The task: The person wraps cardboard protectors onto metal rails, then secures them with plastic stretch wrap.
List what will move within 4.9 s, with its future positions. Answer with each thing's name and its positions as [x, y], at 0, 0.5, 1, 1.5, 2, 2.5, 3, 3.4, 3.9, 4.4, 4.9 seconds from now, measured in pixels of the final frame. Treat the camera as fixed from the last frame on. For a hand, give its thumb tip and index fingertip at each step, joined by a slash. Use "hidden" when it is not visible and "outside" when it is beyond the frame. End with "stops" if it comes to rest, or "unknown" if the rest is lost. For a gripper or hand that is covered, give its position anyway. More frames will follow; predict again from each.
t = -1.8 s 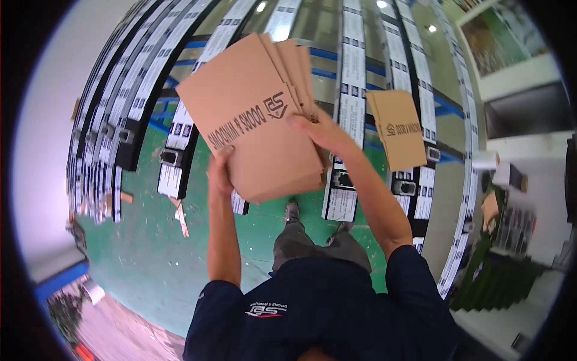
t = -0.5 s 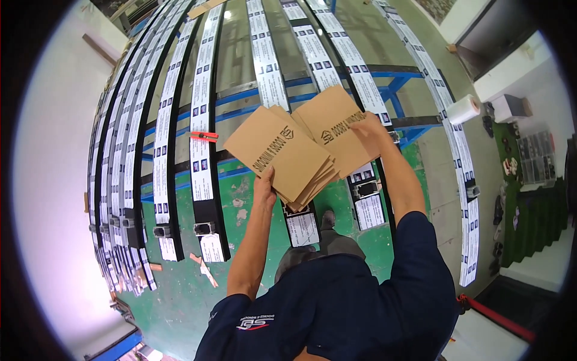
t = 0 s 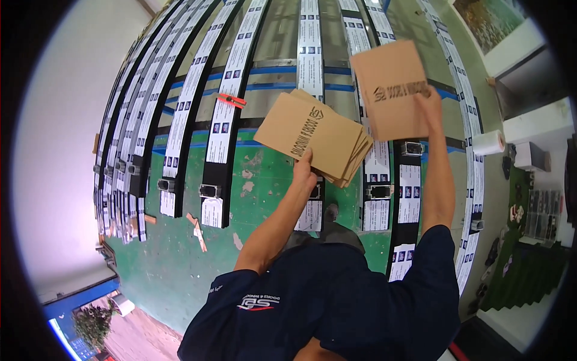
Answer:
thick stack of printed cardboard sheets: [313, 137] [338, 153] [323, 161] [330, 149] stops
thin stack of printed cardboard sheets: [392, 90] [337, 96] [327, 140] [334, 145] [320, 135] [325, 152] [338, 147] stops
left hand: [308, 149]/[309, 146] [344, 166]/[346, 164] [347, 174]/[348, 170] [345, 187]/[351, 189] [300, 213]/[305, 205] [281, 262]/[282, 257] [288, 261]/[285, 254] [375, 297]/[372, 289] [458, 271]/[443, 261] [446, 270]/[438, 264] [479, 239]/[478, 237]
right hand: [416, 94]/[418, 87] [367, 85]/[362, 70] [338, 118]/[331, 104] [345, 134]/[336, 118] [340, 123]/[336, 104] [338, 163]/[341, 143] [417, 286]/[422, 277] [426, 337]/[427, 332] [424, 334]/[426, 335] [460, 306]/[459, 306] [485, 281]/[484, 282]

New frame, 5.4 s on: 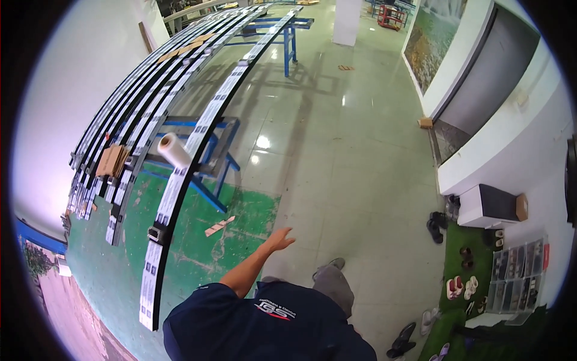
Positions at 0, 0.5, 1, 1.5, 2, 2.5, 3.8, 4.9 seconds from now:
folded cardboard protector: [425, 123] [425, 123] [425, 123] [425, 123] [425, 123] [419, 119] [370, 110] [213, 294]
left hand: [295, 241]/[291, 228] [309, 241]/[305, 247] [393, 100]/[388, 101] [411, 116]/[404, 119] [417, 125]/[403, 124] [422, 125]/[410, 126] [374, 120]/[370, 126] [211, 302]/[204, 308]
right hand: [367, 317]/[365, 319] [429, 177]/[428, 178] [448, 177]/[445, 182] [443, 114]/[442, 112] [431, 117]/[428, 112] [416, 122]/[416, 123] [367, 106]/[357, 116] [232, 277]/[203, 283]

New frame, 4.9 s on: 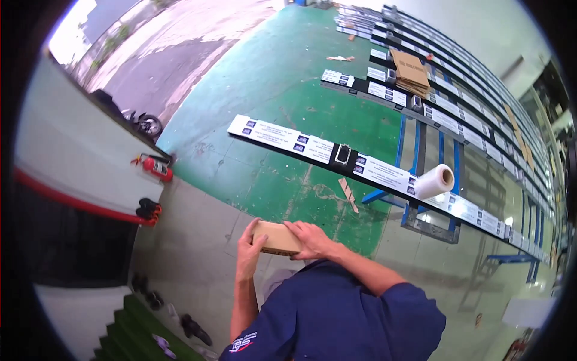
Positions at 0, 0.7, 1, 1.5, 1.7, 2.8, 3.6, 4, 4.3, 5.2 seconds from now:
folded cardboard protector: [278, 238] [235, 125] [242, 102] [257, 90] [262, 99] [422, 83] [417, 89] [419, 88] [420, 87] [328, 126]
red utility knife: [430, 57] [430, 57] [430, 57] [430, 57] [430, 57] [430, 57] [428, 62] [413, 62] [409, 69] [409, 65]
left hand: [269, 239]/[262, 223] [226, 124]/[234, 109] [232, 101]/[241, 91] [247, 88]/[264, 78] [254, 93]/[273, 87] [393, 70]/[409, 71] [429, 65]/[431, 63] [413, 63]/[417, 64] [403, 67]/[406, 68] [404, 63]/[412, 61]
right hand: [296, 260]/[290, 224] [233, 147]/[250, 123] [238, 119]/[257, 100] [246, 101]/[268, 88] [247, 104]/[272, 97] [409, 78]/[426, 86] [405, 82]/[423, 90] [406, 82]/[423, 91] [406, 81]/[424, 91] [331, 103]/[318, 124]

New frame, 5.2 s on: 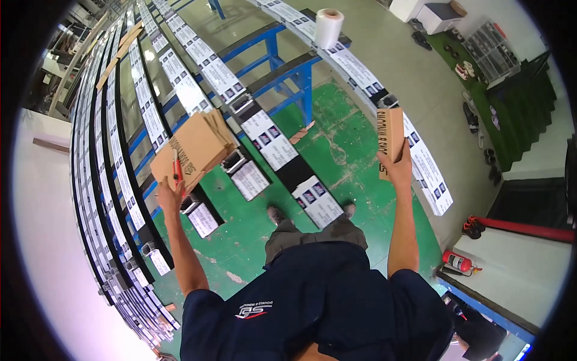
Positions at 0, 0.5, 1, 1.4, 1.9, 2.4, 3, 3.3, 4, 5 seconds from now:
folded cardboard protector: [390, 135] [407, 106] [388, 95] [389, 97] [389, 91] [386, 92] [387, 91] [390, 103] [392, 99] [384, 80]
left hand: [181, 182]/[167, 176] [356, 143]/[356, 113] [369, 106]/[392, 88] [368, 111]/[390, 97] [372, 112]/[382, 87] [337, 197]/[331, 195] [366, 108]/[384, 93] [377, 118]/[389, 106] [373, 113]/[390, 100] [331, 28]/[322, 23]
right hand: [378, 155]/[404, 139] [401, 126]/[419, 106] [382, 117]/[398, 100] [383, 118]/[398, 101] [381, 118]/[397, 98] [379, 118]/[395, 97] [377, 121]/[393, 102] [381, 129]/[396, 109] [376, 118]/[398, 106] [388, 105]/[403, 88]

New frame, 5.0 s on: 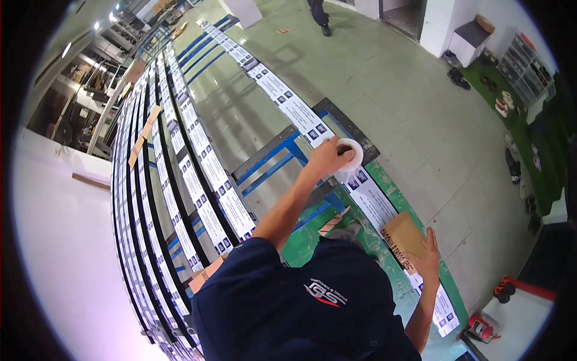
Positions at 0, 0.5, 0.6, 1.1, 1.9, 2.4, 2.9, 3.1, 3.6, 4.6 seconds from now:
folded cardboard protector: [405, 238] [400, 208] [406, 207] [432, 201] stops
roll of plastic stretch wrap: [347, 160] [374, 176] [404, 191] [441, 238] [437, 230] [438, 236] [445, 238] [447, 237] [436, 234] [424, 236]
left hand: [348, 157]/[338, 144] [357, 182]/[366, 163] [375, 199]/[389, 175] [417, 241]/[434, 213] [433, 225]/[432, 218] [436, 222]/[434, 215] [431, 234]/[437, 222] [436, 239]/[443, 222] [439, 211]/[439, 207] [430, 210]/[426, 213]
right hand: [407, 255]/[431, 228] [419, 216]/[411, 206] [429, 209]/[413, 200] [457, 255]/[447, 224] [455, 233]/[447, 222] [456, 241]/[450, 229] [456, 242]/[452, 229] [455, 241]/[454, 229] [440, 238]/[449, 229] [432, 239]/[441, 228]

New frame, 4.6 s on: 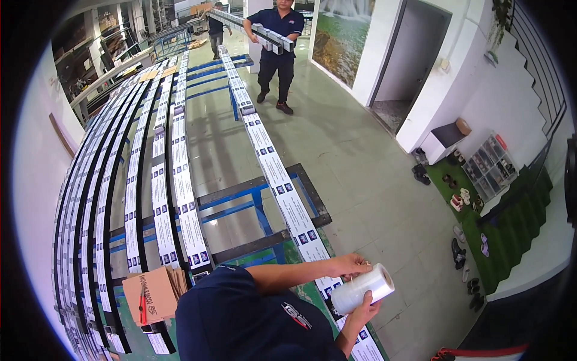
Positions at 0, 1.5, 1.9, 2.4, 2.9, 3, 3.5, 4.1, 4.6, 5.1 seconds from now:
roll of plastic stretch wrap: [362, 289] [362, 290] [364, 290] [363, 289] [364, 287] [363, 287] [365, 290] [372, 321] [367, 322] [358, 316]
left hand: [370, 268]/[366, 272] [344, 290]/[341, 294] [345, 292]/[342, 295] [343, 290]/[339, 293] [345, 289]/[340, 290] [345, 288]/[340, 290] [343, 292]/[340, 295] [332, 302]/[358, 286] [336, 311]/[363, 299] [336, 311]/[361, 298]
right hand: [370, 292]/[378, 286] [359, 292]/[381, 286] [361, 293]/[383, 286] [360, 290]/[380, 285] [362, 289]/[380, 283] [362, 289]/[380, 283] [363, 293]/[380, 288] [379, 324]/[386, 322] [380, 327]/[381, 324] [373, 321]/[368, 317]

